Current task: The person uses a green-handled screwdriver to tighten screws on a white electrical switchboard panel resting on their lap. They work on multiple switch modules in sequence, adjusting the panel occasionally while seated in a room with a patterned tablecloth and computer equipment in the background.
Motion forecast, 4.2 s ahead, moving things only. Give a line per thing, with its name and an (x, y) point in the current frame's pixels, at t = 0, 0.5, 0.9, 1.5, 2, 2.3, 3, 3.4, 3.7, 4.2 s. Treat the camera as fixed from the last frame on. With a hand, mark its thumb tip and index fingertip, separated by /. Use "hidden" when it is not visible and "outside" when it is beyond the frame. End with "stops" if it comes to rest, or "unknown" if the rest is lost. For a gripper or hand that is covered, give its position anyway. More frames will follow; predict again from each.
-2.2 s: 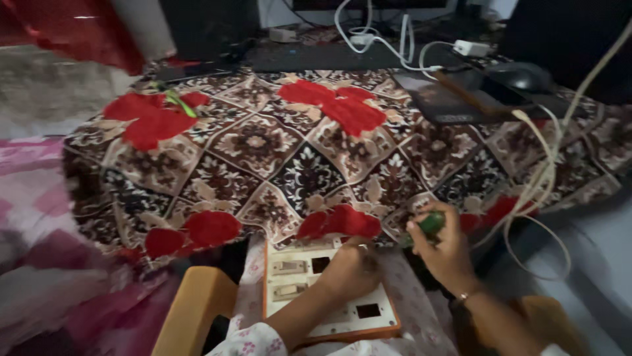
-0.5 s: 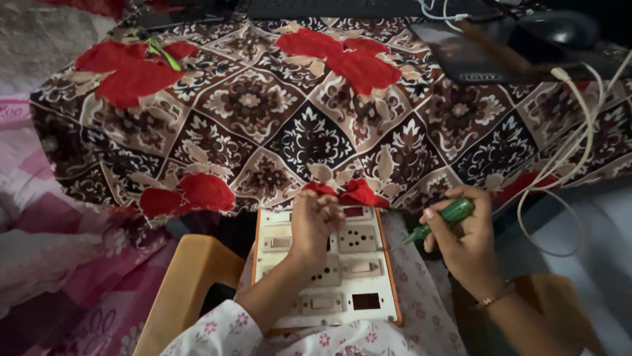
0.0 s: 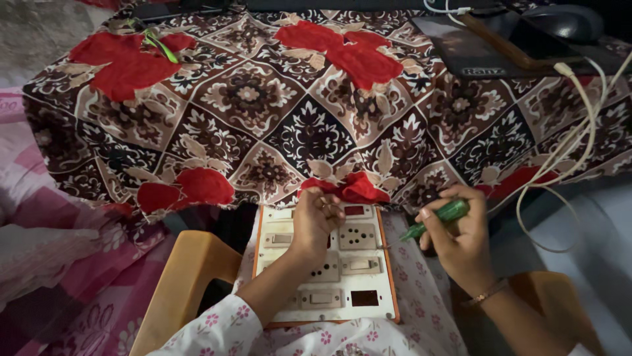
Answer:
green-handled screwdriver: (431, 222) (428, 223) (425, 227) (424, 228) (420, 231) (418, 231) (405, 228) (402, 227) stops
left hand: (315, 189)/(324, 198) (328, 193)/(332, 198) (331, 193)/(335, 197) (338, 196)/(340, 196) (395, 252)/(401, 243) (389, 249)/(398, 243) (388, 250)/(390, 245) (390, 251)/(388, 244) stops
right hand: (426, 216)/(444, 196) (425, 218)/(441, 198) (426, 221)/(439, 200) (423, 222)/(436, 201) (413, 226)/(426, 211) (412, 228)/(425, 204) (404, 232)/(416, 199) (402, 234)/(408, 199) (404, 221)/(422, 190) (410, 223)/(409, 196)

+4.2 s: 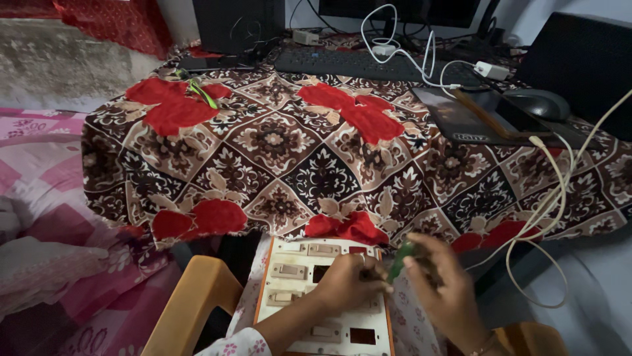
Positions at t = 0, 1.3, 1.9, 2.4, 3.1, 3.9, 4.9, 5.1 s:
green-handled screwdriver: (400, 262) (406, 267) (408, 266) (411, 267) (411, 267) (413, 266) (404, 271) (405, 270)
left hand: (390, 290)/(387, 284) (369, 263)/(379, 257) (370, 263)/(380, 258) (371, 265)/(381, 261) (385, 285)/(394, 278) (386, 286)/(392, 280) (383, 287)/(387, 282) (384, 287)/(385, 282)
right hand: (407, 261)/(408, 237) (425, 267)/(419, 250) (432, 262)/(427, 248) (431, 262)/(426, 251) (433, 260)/(429, 251) (425, 257)/(437, 240) (410, 270)/(411, 252) (411, 269)/(413, 252)

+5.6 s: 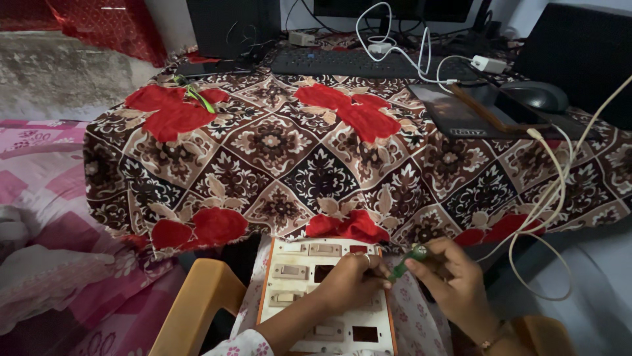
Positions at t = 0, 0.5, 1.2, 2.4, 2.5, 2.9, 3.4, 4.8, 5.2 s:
right hand: (411, 264)/(417, 255) (413, 266)/(424, 247) (415, 265)/(408, 241) (407, 272)/(407, 258) (403, 274)/(399, 260) (404, 273)/(416, 253) (408, 269)/(406, 255) (407, 269)/(404, 253) (398, 277)/(401, 258)

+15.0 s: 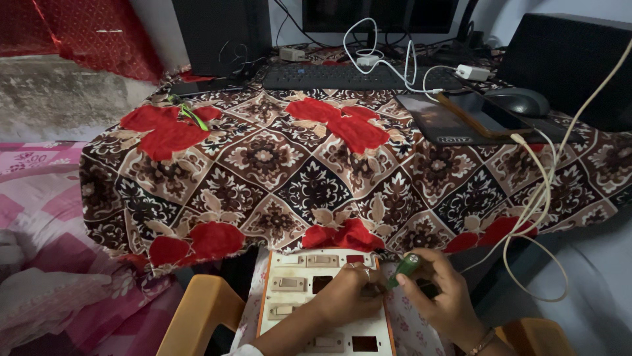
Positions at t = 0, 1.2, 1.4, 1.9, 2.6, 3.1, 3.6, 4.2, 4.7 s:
left hand: (380, 300)/(382, 292) (385, 301)/(379, 291) (387, 300)/(381, 290) (378, 285)/(379, 277) (373, 279)/(375, 275) (369, 268)/(370, 264) (322, 216)/(324, 214) (309, 251)/(323, 242) (308, 249)/(327, 231)
right hand: (403, 280)/(407, 257) (404, 279)/(412, 254) (404, 279)/(411, 255) (412, 273)/(420, 253) (405, 262)/(413, 239) (403, 266)/(411, 239) stops

